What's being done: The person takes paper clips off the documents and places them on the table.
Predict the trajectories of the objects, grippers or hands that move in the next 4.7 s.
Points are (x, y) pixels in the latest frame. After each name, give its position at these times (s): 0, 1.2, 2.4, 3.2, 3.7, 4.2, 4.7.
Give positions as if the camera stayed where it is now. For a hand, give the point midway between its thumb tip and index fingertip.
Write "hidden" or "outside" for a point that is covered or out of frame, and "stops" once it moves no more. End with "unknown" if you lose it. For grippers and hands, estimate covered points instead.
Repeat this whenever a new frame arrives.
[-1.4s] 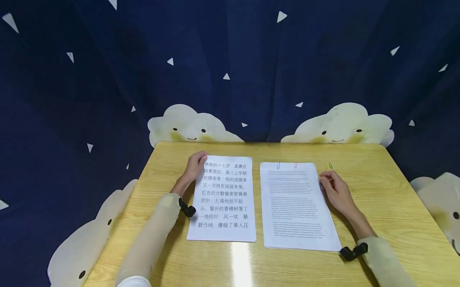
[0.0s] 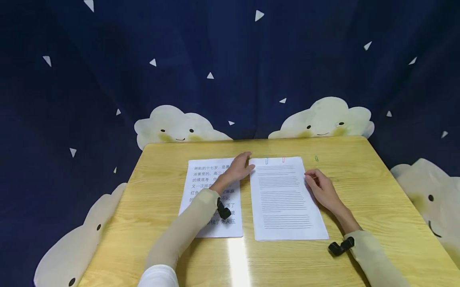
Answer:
white paper stack with small print: (285, 197) (288, 204) (284, 204) (280, 206) stops
left hand: (253, 158) (264, 162) (261, 157) stops
right hand: (306, 175) (304, 148) (292, 155) stops

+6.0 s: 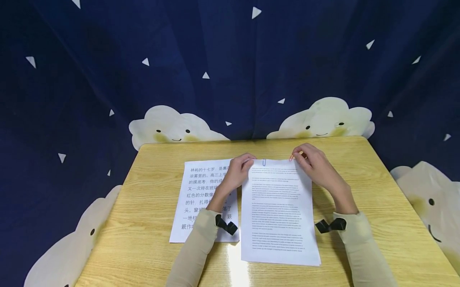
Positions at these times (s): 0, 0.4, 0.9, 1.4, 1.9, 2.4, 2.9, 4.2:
pink paper clip: (291, 158) (294, 156) (296, 156) (299, 154) (302, 153) (305, 152) (310, 151) (321, 149)
right hand: (295, 155) (299, 153) (301, 152) (303, 152) (306, 151) (310, 150) (314, 149) (325, 147)

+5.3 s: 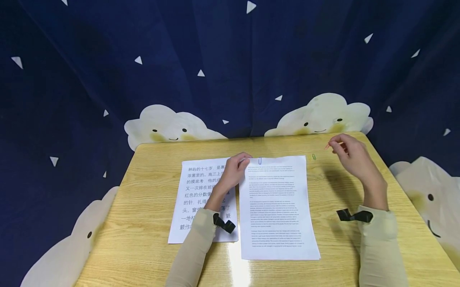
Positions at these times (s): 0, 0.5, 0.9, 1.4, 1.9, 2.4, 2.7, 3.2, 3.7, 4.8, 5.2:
pink paper clip: (327, 146) (333, 146) (334, 147) (329, 150) (324, 156) (320, 162) (316, 165) (312, 167) stops
right hand: (332, 143) (337, 144) (339, 145) (332, 148) (326, 154) (323, 160) (318, 162) (314, 163) (314, 163) (318, 157) (315, 152)

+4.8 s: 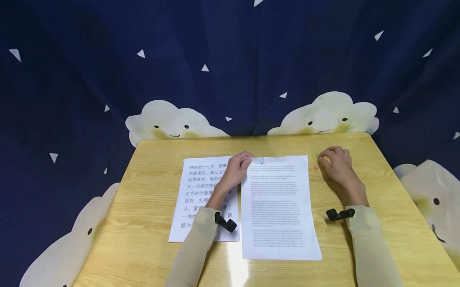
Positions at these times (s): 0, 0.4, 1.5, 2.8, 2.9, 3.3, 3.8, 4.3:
white paper stack with small print: (277, 206) (279, 209) (284, 214) (289, 220) stops
blue paper clip: (262, 160) (262, 160) (262, 160) (276, 171) stops
left hand: (256, 158) (258, 161) (263, 164) (269, 167) stops
right hand: (322, 157) (319, 152) (289, 162) (278, 166) stops

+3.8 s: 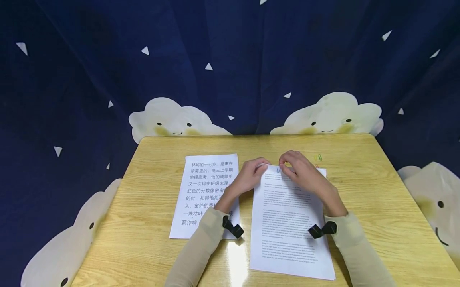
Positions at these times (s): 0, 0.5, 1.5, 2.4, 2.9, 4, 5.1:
blue paper clip: (277, 169) (277, 169) (278, 168) (278, 167) (279, 166) (283, 162) (298, 155)
right hand: (281, 166) (281, 165) (281, 165) (281, 165) (282, 164) (287, 160) (302, 152)

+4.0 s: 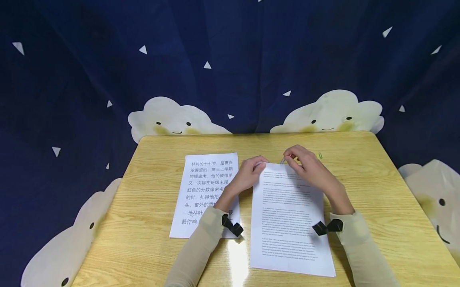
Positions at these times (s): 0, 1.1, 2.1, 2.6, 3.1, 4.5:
blue paper clip: (282, 161) (298, 154) (309, 151) (312, 151) (315, 151) (322, 155)
right hand: (286, 158) (302, 150) (313, 148) (316, 148) (319, 147) (326, 150)

